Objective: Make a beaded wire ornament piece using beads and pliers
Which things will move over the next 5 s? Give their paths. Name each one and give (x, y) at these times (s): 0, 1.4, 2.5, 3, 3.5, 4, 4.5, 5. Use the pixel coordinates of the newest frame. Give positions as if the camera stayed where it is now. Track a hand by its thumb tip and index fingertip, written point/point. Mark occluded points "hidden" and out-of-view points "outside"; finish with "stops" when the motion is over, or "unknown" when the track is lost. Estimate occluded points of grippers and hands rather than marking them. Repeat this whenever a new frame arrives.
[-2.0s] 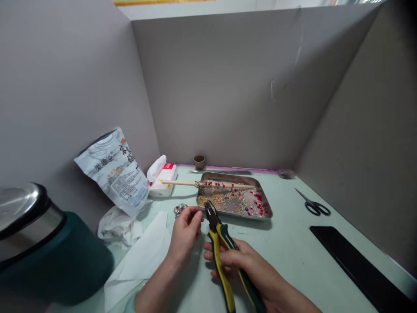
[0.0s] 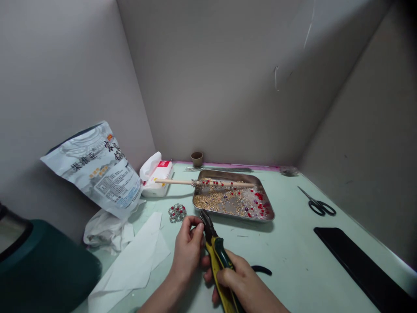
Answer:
large yellow and green pliers: (217, 251) (220, 254) (222, 252) (222, 253) (215, 263) (224, 251) stops
left hand: (204, 222)/(201, 226) (204, 226)/(205, 227) (202, 230)/(207, 230) (204, 227)/(206, 232) (200, 217)/(198, 218) (205, 223)/(204, 226) (205, 223)/(204, 229) (205, 226)/(206, 233)
right hand: (219, 276)/(206, 264) (205, 272)/(211, 267) (212, 276)/(217, 271) (209, 272)/(215, 268) (213, 286)/(205, 283) (218, 275)/(211, 263) (221, 271)/(219, 266) (222, 273)/(221, 268)

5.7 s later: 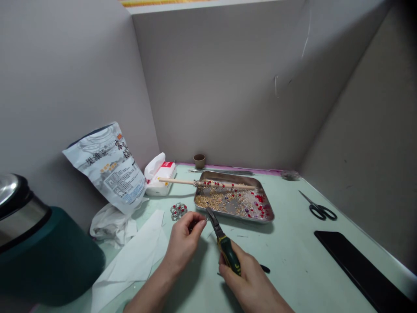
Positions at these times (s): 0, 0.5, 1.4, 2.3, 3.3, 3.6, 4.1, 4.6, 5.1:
right hand: (222, 264)/(220, 260) (218, 263)/(216, 258) (219, 268)/(214, 264) (211, 266)/(215, 271) (217, 267)/(214, 259) (216, 268)/(211, 259) (217, 264)/(210, 259) (219, 261)/(210, 262) (219, 262)/(212, 267)

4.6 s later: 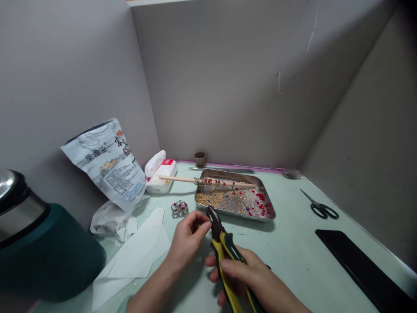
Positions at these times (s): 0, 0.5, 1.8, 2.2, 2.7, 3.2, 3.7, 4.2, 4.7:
right hand: (220, 259)/(210, 260) (220, 260)/(212, 265) (213, 268)/(210, 262) (213, 267)/(211, 262) (214, 269)/(211, 262) (212, 266)/(213, 266) stops

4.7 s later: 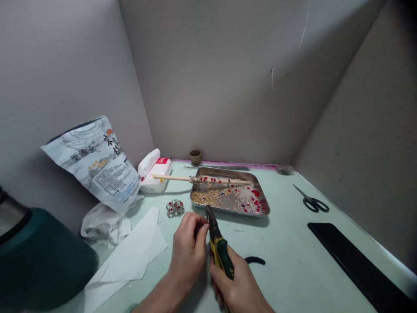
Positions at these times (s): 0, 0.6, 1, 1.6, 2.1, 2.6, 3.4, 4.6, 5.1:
small beaded wire piece: (207, 222) (207, 222) (205, 219) (201, 213) (201, 216) (202, 217) (205, 221) (203, 223) (203, 224)
left hand: (205, 224)/(207, 228) (204, 223)/(207, 228) (206, 223)/(207, 227) (201, 213)/(200, 215) (203, 215)/(200, 217) (204, 216)/(200, 219) (207, 219)/(201, 224) (205, 223)/(197, 225) (205, 222)/(197, 226)
right hand: (206, 263)/(212, 263) (205, 262)/(210, 263) (206, 260)/(212, 261) (209, 268)/(202, 257) (210, 268)/(204, 256) (210, 270)/(204, 258) (209, 268)/(204, 261) (205, 278)/(208, 268) (204, 269)/(207, 264)

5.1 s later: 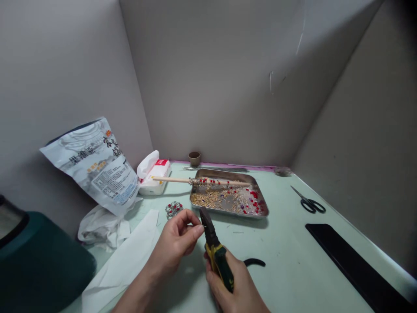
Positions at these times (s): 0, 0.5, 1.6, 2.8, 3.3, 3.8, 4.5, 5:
large yellow and green pliers: (218, 256) (218, 253) (244, 246) (294, 242) stops
small beaded wire piece: (203, 226) (203, 224) (201, 217) (216, 228) (220, 230) (223, 232) stops
left hand: (205, 224)/(197, 228) (203, 226)/(205, 227) (203, 216)/(203, 220) (216, 230)/(215, 229) (221, 231)/(219, 235) (221, 235)/(226, 242) (226, 245)/(233, 248) (227, 251)/(232, 241)
right hand: (204, 272)/(207, 267) (204, 272)/(205, 268) (239, 262)/(235, 241) (224, 230)/(217, 229) (222, 224)/(219, 222) (227, 220)/(221, 224) (231, 218)/(225, 222) (233, 217)/(227, 218)

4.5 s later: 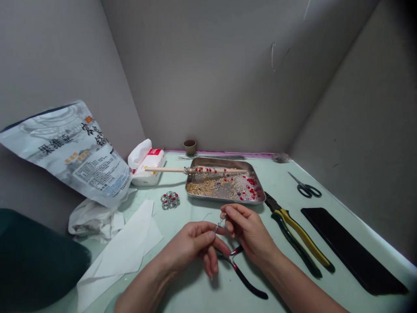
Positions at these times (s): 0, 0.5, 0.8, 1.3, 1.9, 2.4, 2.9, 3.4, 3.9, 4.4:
small beaded wire piece: (220, 223) (220, 223) (219, 224) (220, 232) (220, 228) (209, 228) (204, 228) (196, 215) (204, 220) (202, 216)
small black-handled needle-nose pliers: (236, 263) (236, 263) (236, 263) (236, 263) (236, 263) (236, 263) (236, 263) (232, 282) (240, 273) (225, 231)
left hand: (221, 233)/(229, 235) (223, 239)/(228, 228) (219, 233)/(227, 227) (224, 245)/(227, 247) (223, 233)/(221, 237) (212, 218)/(216, 220) (208, 214)/(208, 222) (199, 208)/(199, 214) (205, 214)/(208, 221) (204, 211)/(206, 216)
right hand: (227, 206)/(221, 210) (229, 205)/(223, 206) (228, 206)/(222, 208) (224, 210)/(218, 216) (219, 216)/(217, 224) (206, 234)/(203, 245) (206, 235)/(201, 243) (239, 285)/(230, 257) (241, 240)/(232, 240) (229, 207)/(213, 205)

